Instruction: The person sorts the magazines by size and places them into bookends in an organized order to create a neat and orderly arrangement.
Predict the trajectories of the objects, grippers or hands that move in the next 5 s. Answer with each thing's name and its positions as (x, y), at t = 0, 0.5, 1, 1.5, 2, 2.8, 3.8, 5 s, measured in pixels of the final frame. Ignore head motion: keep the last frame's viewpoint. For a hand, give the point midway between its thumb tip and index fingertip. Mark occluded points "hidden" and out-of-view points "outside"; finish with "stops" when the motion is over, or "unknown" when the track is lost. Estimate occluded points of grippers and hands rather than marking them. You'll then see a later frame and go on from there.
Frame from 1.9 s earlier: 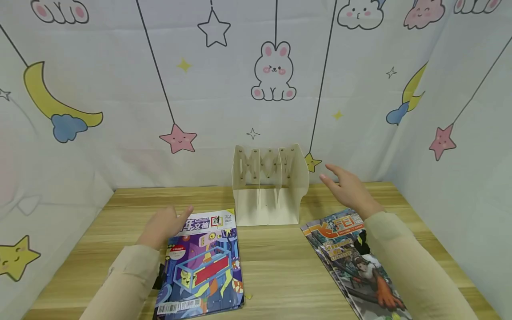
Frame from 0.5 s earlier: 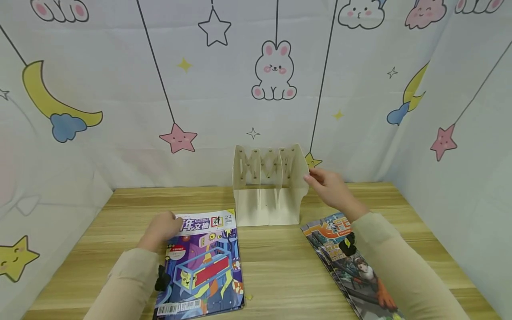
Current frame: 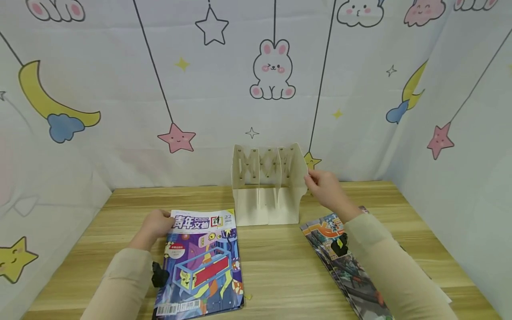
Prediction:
purple illustrated magazine: (202, 262) (202, 259) (203, 259) (203, 256) (203, 254) (205, 250) (207, 246) (207, 244)
left hand: (169, 218) (172, 216) (174, 220) (175, 216) (174, 214) stops
right hand: (298, 175) (301, 182) (304, 183) stops

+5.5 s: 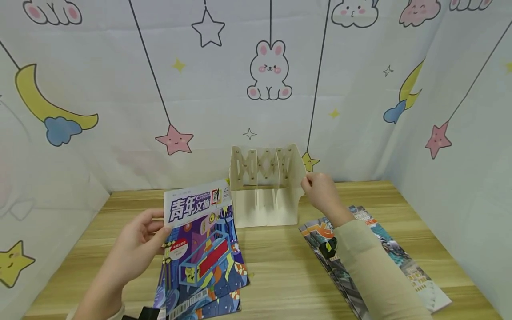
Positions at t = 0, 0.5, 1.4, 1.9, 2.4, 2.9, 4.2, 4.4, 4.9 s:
purple illustrated magazine: (203, 244) (201, 244) (218, 233) (222, 226) (226, 217) (231, 211) (233, 198) (235, 197) (231, 193)
left hand: (171, 216) (168, 219) (183, 224) (189, 220) (195, 213) (202, 211) (209, 196) (211, 195) (205, 192)

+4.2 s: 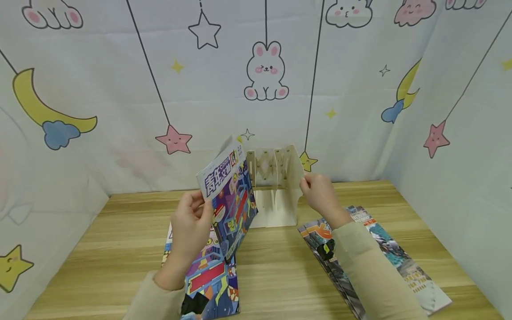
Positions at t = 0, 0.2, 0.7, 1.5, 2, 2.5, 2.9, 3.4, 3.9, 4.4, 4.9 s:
purple illustrated magazine: (230, 197) (231, 197) (227, 193) (229, 190) (233, 189) (236, 187) stops
left hand: (206, 195) (207, 194) (202, 192) (206, 190) (214, 190) (220, 188) (222, 187) (226, 186) (232, 186) (230, 189) (228, 189)

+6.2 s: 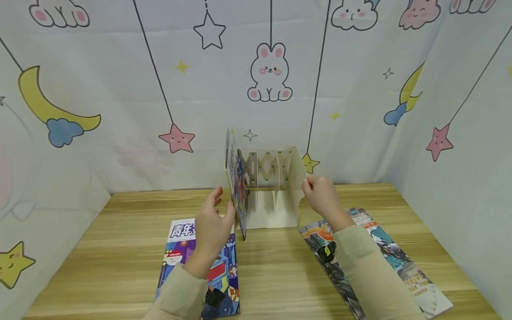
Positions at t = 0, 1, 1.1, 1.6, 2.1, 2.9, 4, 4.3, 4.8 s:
purple illustrated magazine: (185, 256) (185, 256) (185, 256) (185, 256) (185, 256) (185, 256) (185, 256) (201, 264) (201, 263)
left hand: (223, 194) (212, 201) (210, 202) (202, 208) (197, 217) (194, 236) (183, 234) (179, 232) (177, 229)

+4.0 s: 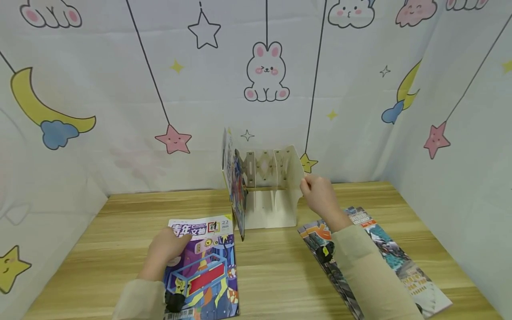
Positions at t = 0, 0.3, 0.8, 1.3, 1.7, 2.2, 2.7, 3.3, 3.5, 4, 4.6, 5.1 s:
purple illustrated magazine: (198, 268) (198, 267) (199, 266) (201, 263) (202, 264) (204, 262) (206, 257) (206, 256) (205, 255) (204, 253) (202, 251) (201, 248)
left hand: (181, 236) (176, 234) (174, 231) (173, 233) (173, 232) (174, 231) (173, 228) (173, 229) (173, 229) (168, 229) (166, 228) (163, 228)

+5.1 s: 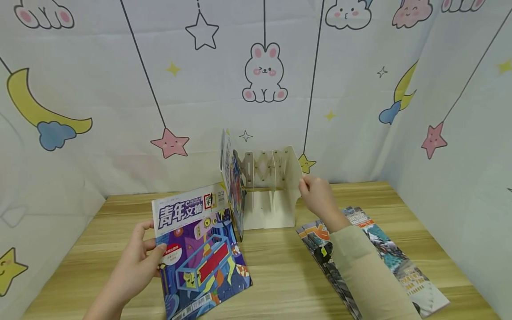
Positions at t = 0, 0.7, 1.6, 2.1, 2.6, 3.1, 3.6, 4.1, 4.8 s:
purple illustrated magazine: (199, 249) (197, 243) (190, 235) (187, 233) (183, 231) (179, 233) (181, 234) (195, 235) (209, 227)
left hand: (161, 229) (158, 229) (151, 227) (147, 226) (142, 228) (138, 231) (137, 235) (151, 232) (173, 226)

